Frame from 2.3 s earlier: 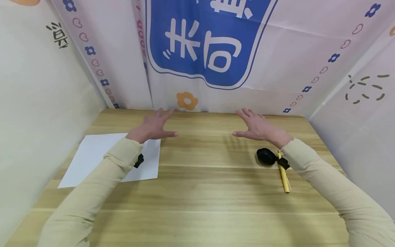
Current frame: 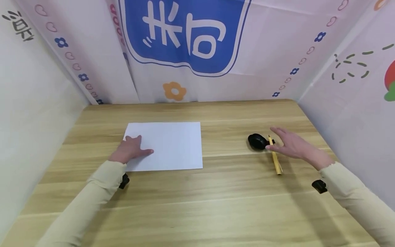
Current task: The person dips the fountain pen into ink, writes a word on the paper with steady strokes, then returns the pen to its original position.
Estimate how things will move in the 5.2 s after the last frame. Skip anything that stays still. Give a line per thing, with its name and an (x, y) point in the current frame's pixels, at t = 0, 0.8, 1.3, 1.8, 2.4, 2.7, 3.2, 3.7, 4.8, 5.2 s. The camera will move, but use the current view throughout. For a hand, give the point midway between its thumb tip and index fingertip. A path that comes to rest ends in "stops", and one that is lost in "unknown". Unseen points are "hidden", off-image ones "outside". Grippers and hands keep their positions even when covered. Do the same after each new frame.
white sheet of paper: (163, 145) (177, 142) (177, 142) (183, 140) stops
yellow fountain pen: (275, 156) (275, 156) (275, 156) (275, 156) (275, 152) (276, 151) (280, 148) (284, 143) (271, 138) (272, 135)
left hand: (141, 144) (155, 140) (155, 140) (162, 139) stops
right hand: (263, 137) (268, 161) (265, 166) (265, 167) (265, 165) (268, 161) (276, 155) (282, 148) (271, 137) (270, 132)

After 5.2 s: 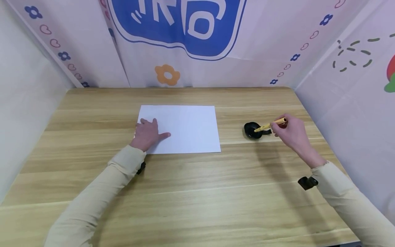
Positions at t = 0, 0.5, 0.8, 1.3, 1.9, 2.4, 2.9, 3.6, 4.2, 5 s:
yellow fountain pen: (270, 126) (266, 120) (262, 117) (262, 117) (263, 119) (264, 121) (266, 116) (216, 104) (171, 105) (165, 107)
right hand: (268, 123) (263, 117) (258, 114) (252, 119) (250, 122) (251, 123) (251, 119) (203, 108) (161, 110) (154, 111)

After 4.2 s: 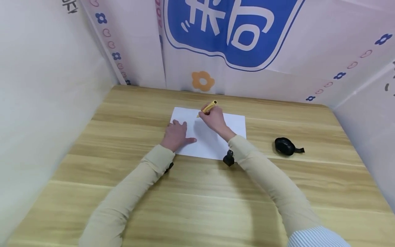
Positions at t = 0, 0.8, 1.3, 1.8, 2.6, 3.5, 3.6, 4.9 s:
yellow fountain pen: (207, 109) (200, 111) (206, 111) (220, 112) (239, 115) (252, 117) (252, 117) (223, 108)
right hand: (196, 113) (189, 113) (195, 114) (208, 114) (228, 117) (239, 119) (239, 119) (212, 111)

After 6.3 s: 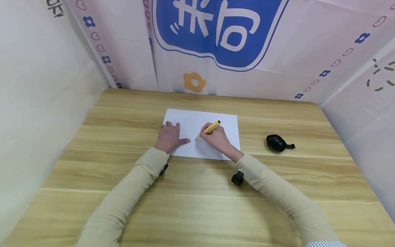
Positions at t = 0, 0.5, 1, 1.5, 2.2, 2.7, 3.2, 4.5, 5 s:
yellow fountain pen: (208, 130) (204, 135) (202, 138) (202, 139) (220, 111) (216, 112) (216, 112) (225, 121) (231, 126)
right hand: (197, 134) (192, 138) (190, 141) (189, 143) (207, 115) (205, 114) (205, 115) (213, 123) (218, 129)

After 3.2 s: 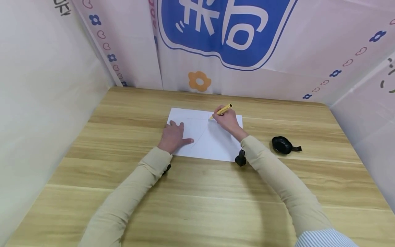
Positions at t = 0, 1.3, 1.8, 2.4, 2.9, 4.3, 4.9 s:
yellow fountain pen: (221, 112) (229, 121) (235, 127) (244, 133) (251, 139) (263, 145) (270, 139)
right hand: (209, 115) (217, 123) (222, 129) (230, 136) (236, 140) (247, 147) (252, 140)

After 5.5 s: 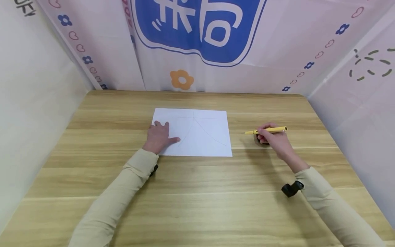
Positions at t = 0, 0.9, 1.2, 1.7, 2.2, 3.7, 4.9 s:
yellow fountain pen: (267, 130) (282, 131) (284, 129) (289, 130) (288, 131) (284, 149) (282, 150)
right hand: (251, 129) (274, 128) (276, 128) (284, 129) (285, 132) (278, 153) (275, 151)

